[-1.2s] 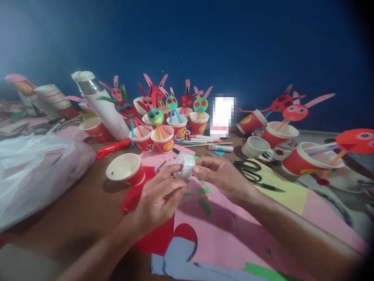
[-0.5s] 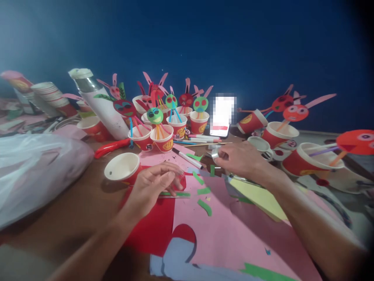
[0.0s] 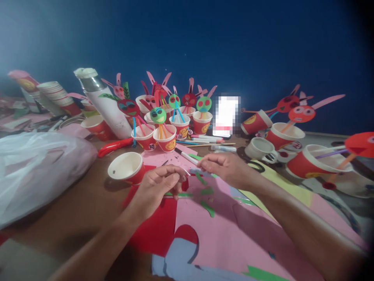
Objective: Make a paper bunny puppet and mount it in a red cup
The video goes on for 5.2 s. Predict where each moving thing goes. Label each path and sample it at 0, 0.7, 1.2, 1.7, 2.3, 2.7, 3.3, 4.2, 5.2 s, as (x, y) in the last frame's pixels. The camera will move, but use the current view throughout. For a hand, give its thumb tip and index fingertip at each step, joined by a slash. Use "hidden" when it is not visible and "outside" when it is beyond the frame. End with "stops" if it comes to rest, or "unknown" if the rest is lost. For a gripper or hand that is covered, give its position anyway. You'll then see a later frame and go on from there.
small strip of clear tape: (186, 173) (188, 171) (192, 169) (198, 164) (195, 168) (192, 172) (195, 173) (187, 193) (186, 193)
left hand: (178, 175)/(185, 177) (183, 178)/(188, 170) (185, 181)/(187, 169) (184, 205)/(189, 199) (186, 213)/(188, 198) (188, 213)/(188, 200) (188, 213)/(188, 199) (187, 214)/(187, 204) (187, 214)/(187, 203)
right hand: (202, 161)/(199, 171) (191, 173)/(192, 177) (196, 167)/(198, 173) (201, 160)/(201, 163) (199, 163)/(198, 167) (196, 167)/(195, 170) (199, 168)/(200, 171) (200, 196)/(192, 193) (196, 195)/(190, 193)

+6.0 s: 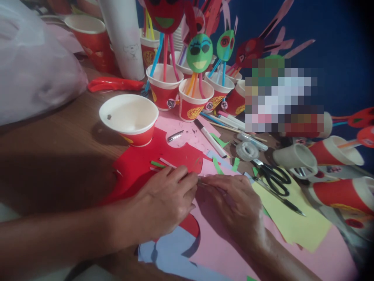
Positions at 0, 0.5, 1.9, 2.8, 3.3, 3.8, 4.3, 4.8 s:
left hand: (194, 201)/(194, 189) (192, 201)/(193, 189) (184, 198)/(198, 188) (183, 200)/(192, 193) (184, 200)/(192, 194) (183, 201)/(195, 195) (183, 200)/(197, 192) (185, 200)/(192, 197)
right hand: (212, 187)/(205, 184) (208, 191)/(206, 191) (203, 198)/(203, 201) (210, 203)/(205, 178) (214, 214)/(206, 183) (211, 211)/(207, 188) (209, 243)/(215, 217) (211, 242)/(221, 221)

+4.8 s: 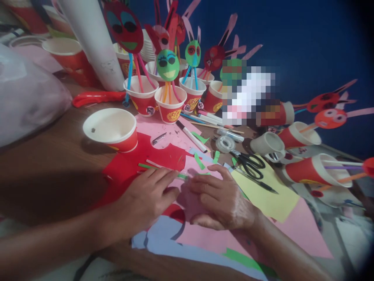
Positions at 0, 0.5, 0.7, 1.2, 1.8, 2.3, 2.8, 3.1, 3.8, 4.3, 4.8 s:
pink paper bunny puppet with green ears and straws: (183, 177) (183, 177) (183, 177) (183, 177) (189, 179) (189, 184) (184, 187) (185, 188) (180, 158) (196, 153) (202, 156)
left hand: (169, 194)/(176, 191) (167, 186)/(177, 186) (167, 184)/(179, 184) (176, 177)/(180, 174) (174, 178)/(178, 175) (172, 176)/(175, 178) (172, 183)/(185, 170) (182, 185)/(183, 189) (180, 170)/(183, 173) (203, 160)/(201, 163) (208, 165)/(209, 165)
right hand: (189, 223)/(200, 207) (189, 232)/(199, 211) (202, 196)/(204, 193) (205, 173)/(205, 168) (215, 163)/(206, 162) (211, 164)/(200, 166) (204, 173)/(196, 170) (199, 179)/(194, 174) (202, 177)/(196, 171) (217, 160)/(205, 162) (212, 163)/(212, 168)

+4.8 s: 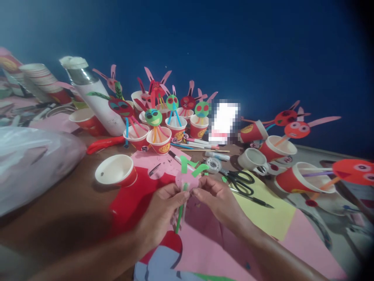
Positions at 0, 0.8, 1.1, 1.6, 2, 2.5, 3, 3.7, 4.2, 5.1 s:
pink paper bunny puppet with green ears and straws: (186, 183) (182, 185) (182, 186) (181, 186) (183, 187) (190, 183) (189, 185) (187, 183) (188, 183) (194, 186)
left hand: (190, 192)/(193, 191) (189, 186)/(193, 185) (191, 187)/(196, 179) (192, 187)/(195, 184) (196, 190)/(195, 190) (184, 190)/(190, 188) (181, 184)/(183, 192) (184, 183)/(186, 188) (184, 183)/(185, 188) (182, 192)/(189, 187)
right hand: (194, 189)/(195, 193) (196, 193)/(196, 195) (197, 191)/(197, 194) (198, 184)/(193, 187) (195, 188)/(198, 194) (201, 185)/(205, 192) (200, 186)/(203, 194) (198, 183)/(198, 187) (197, 187)/(192, 181) (194, 188)/(196, 195)

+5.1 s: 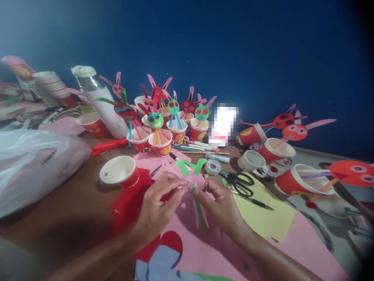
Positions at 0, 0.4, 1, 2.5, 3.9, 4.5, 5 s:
pink paper bunny puppet with green ears and straws: (193, 186) (193, 188) (194, 189) (193, 187) (193, 188) (190, 191) (188, 191)
left hand: (182, 191)/(189, 187) (184, 191)/(188, 190) (184, 192)/(184, 195) (183, 190)/(185, 193) (189, 194)/(186, 203) (185, 192)/(184, 200) (185, 189)/(184, 199)
right hand: (194, 188)/(196, 195) (194, 192)/(199, 201) (193, 193)/(200, 203) (195, 191)/(197, 198) (193, 193)/(191, 193) (190, 195)/(191, 202) (189, 195)/(189, 198)

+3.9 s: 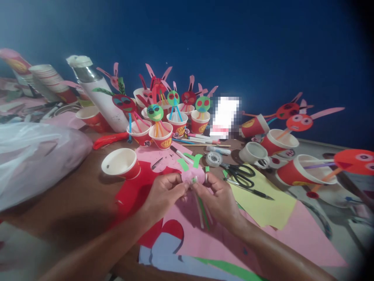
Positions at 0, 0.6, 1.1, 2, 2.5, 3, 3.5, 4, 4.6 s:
pink paper bunny puppet with green ears and straws: (193, 178) (190, 181) (189, 181) (187, 179) (184, 180) (179, 178) (172, 174) (166, 172) (158, 170)
left hand: (190, 184)/(186, 193) (186, 182)/(185, 190) (186, 179)/(185, 189) (188, 179)/(188, 186) (190, 182)/(190, 185) (185, 178)/(185, 181) (178, 173)/(177, 173) (172, 170)/(170, 172) (166, 169)/(161, 171)
right hand: (194, 183)/(192, 183) (191, 185)/(192, 191) (190, 185)/(189, 188) (195, 182)/(196, 188) (194, 182)/(195, 192) (198, 178)/(190, 184) (204, 175)/(202, 181) (232, 172)/(231, 179) (249, 172)/(248, 175)

